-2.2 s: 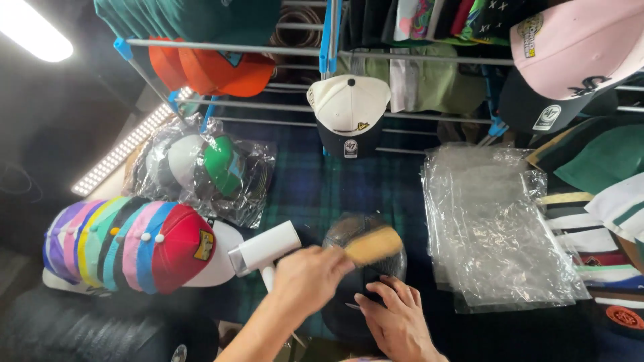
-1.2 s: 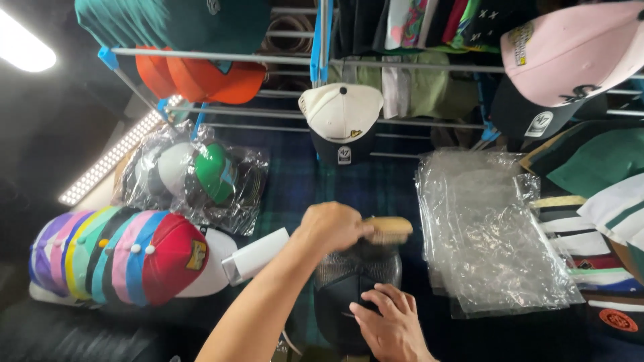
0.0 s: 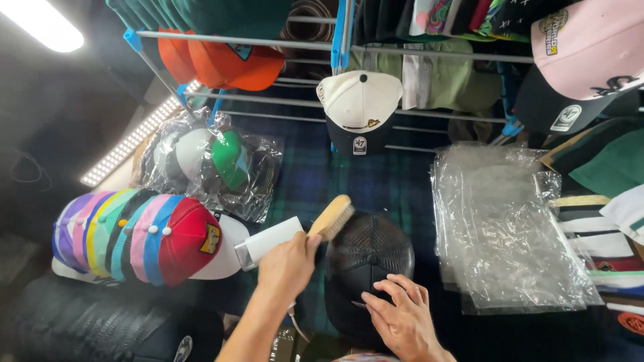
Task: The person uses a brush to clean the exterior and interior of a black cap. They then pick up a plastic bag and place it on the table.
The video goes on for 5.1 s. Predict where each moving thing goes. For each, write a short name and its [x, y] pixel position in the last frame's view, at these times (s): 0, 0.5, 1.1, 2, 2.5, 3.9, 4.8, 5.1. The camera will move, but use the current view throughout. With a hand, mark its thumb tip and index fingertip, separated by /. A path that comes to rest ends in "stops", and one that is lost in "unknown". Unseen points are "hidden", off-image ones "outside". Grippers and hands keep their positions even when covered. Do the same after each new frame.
wooden bristle brush: [329, 219] [321, 255] [341, 262] [347, 250] [407, 224] [346, 309] [351, 338] [427, 333]
left hand: [316, 237]/[304, 252] [316, 284]/[315, 300] [365, 286]/[362, 295] [357, 306]/[366, 282] [384, 301]/[395, 286] [299, 305]/[334, 311] [331, 312]/[328, 319] [330, 308]/[335, 316]
right hand: [369, 305]/[364, 297] [368, 303]/[363, 296] [358, 317]/[366, 278] [378, 261]/[366, 247] [425, 241]/[425, 232] [367, 336]/[373, 325] [373, 359]/[378, 355] outside/[447, 357]

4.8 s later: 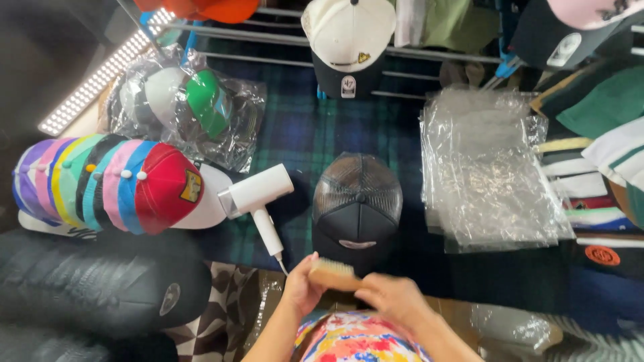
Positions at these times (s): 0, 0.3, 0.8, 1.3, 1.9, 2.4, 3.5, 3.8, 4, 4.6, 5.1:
wooden bristle brush: [338, 278] [410, 270] [340, 272] [346, 266] [329, 269] [344, 239] [411, 221] [411, 215] [405, 196] [420, 211] [381, 192]
left hand: [318, 255]/[316, 262] [317, 252]/[322, 259] [318, 252]/[320, 260] [316, 253]/[322, 260] [318, 262]/[327, 257] [317, 252]/[318, 264] [361, 246]/[351, 225] [370, 240]/[362, 222] stops
right hand: [360, 295]/[364, 291] [423, 294]/[428, 290] [364, 289]/[374, 290] [372, 291]/[369, 286] [352, 286]/[365, 287] [365, 264]/[379, 270] [415, 252]/[408, 251] [417, 248]/[415, 244] [414, 224]/[406, 233] [429, 242]/[415, 241] [400, 219]/[403, 210]

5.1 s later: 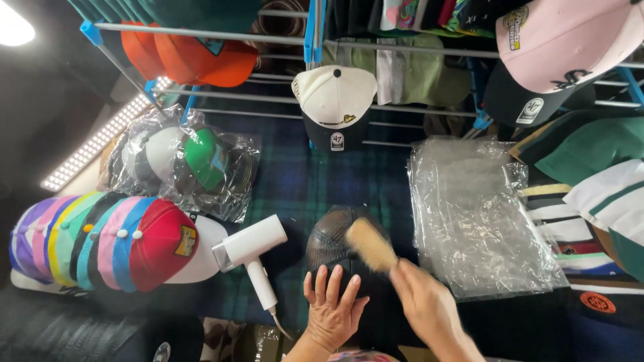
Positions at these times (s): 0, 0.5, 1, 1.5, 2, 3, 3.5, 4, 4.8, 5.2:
wooden bristle brush: [374, 248] [382, 212] [350, 220] [375, 200] [353, 242] [400, 276] [407, 262] [411, 246] [348, 208] [319, 213]
left hand: [367, 297]/[358, 278] [371, 296]/[364, 275] [372, 297]/[366, 276] [372, 295]/[365, 274] [371, 297]/[364, 275] [372, 296]/[365, 275] [372, 295]/[365, 274] [372, 293]/[366, 272] [332, 216]/[322, 213] [295, 218]/[301, 217]
right hand: [394, 277]/[397, 266] [397, 233]/[404, 235] [372, 233]/[378, 242] [394, 204]/[406, 224] [378, 253]/[381, 250] [410, 298]/[396, 312] [417, 285]/[411, 301] [418, 286]/[415, 272] [332, 290]/[334, 293] [332, 287]/[331, 284]

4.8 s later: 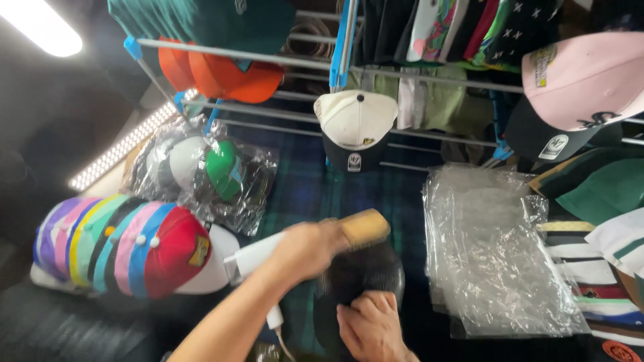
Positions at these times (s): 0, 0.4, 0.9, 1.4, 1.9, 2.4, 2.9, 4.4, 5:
wooden bristle brush: [360, 230] [331, 232] [367, 251] [333, 229] [307, 279] [347, 267] [359, 268] [337, 216] [335, 295]
left hand: [344, 238]/[334, 233] [307, 236]/[312, 235] [350, 264]/[344, 256] [318, 244]/[308, 250] [304, 309]/[295, 286] [336, 302]/[334, 273] [337, 298]/[342, 272] [313, 239]/[318, 226] [331, 343]/[322, 314]
right hand: [340, 314]/[342, 317] [340, 311]/[339, 308] [339, 316]/[339, 312] [342, 313]/[340, 307] [341, 315]/[339, 312] [341, 317]/[340, 312] [341, 316]/[342, 311] [363, 317]/[362, 310] [379, 279]/[379, 258]

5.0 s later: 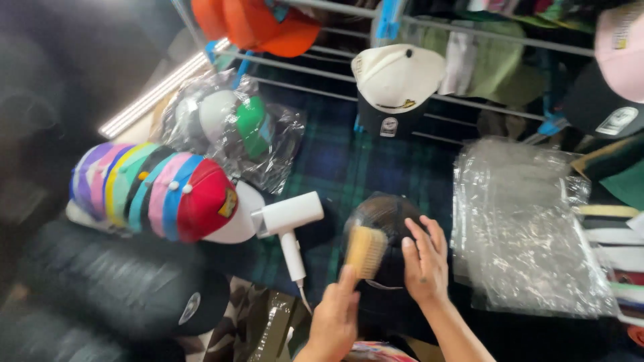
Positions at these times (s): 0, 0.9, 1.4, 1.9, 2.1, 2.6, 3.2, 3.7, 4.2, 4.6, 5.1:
wooden bristle brush: [362, 254] [338, 284] [349, 315] [366, 317] [444, 317] [450, 307] [393, 323] [443, 318] [431, 321] [454, 254] [428, 266]
left hand: [355, 298]/[349, 271] [311, 305]/[329, 301] [307, 286]/[334, 285] [339, 282]/[344, 293] [341, 281]/[350, 288] [342, 281]/[351, 289] [348, 293]/[338, 301] stops
right hand: [410, 242]/[410, 223] [361, 317]/[357, 291] [373, 339]/[374, 325] [390, 338]/[389, 327] [461, 346]/[461, 346] [464, 338]/[469, 347] [415, 355]/[417, 348] [457, 352]/[460, 353] [446, 352]/[450, 351] [463, 288]/[472, 308] [438, 310]/[431, 298]

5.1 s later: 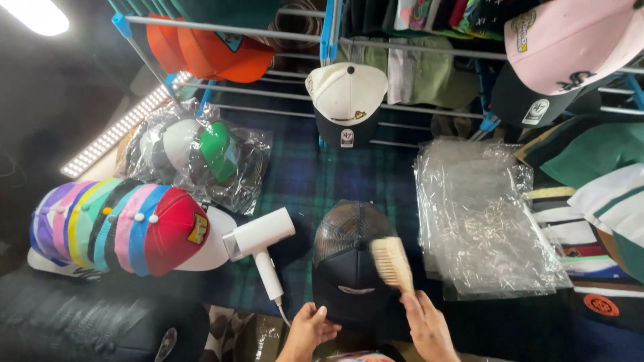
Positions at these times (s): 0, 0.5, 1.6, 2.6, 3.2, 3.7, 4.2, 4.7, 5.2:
wooden bristle brush: [394, 265] [420, 274] [365, 219] [410, 248] [407, 264] [408, 256] [405, 260] [406, 233] [343, 203]
left hand: [323, 306]/[318, 313] [368, 283]/[354, 259] [371, 287]/[354, 261] [372, 284]/[355, 260] [372, 285]/[355, 261] [373, 286]/[357, 261] [373, 286]/[357, 261] [372, 286]/[356, 259] [334, 230]/[334, 211]
right hand: [408, 307]/[401, 296] [416, 308]/[418, 300] [388, 237]/[387, 222] [417, 272]/[408, 277] [406, 312]/[407, 285] [416, 274]/[404, 283] [414, 275]/[407, 288] [418, 251]/[409, 263] [351, 270]/[353, 252]

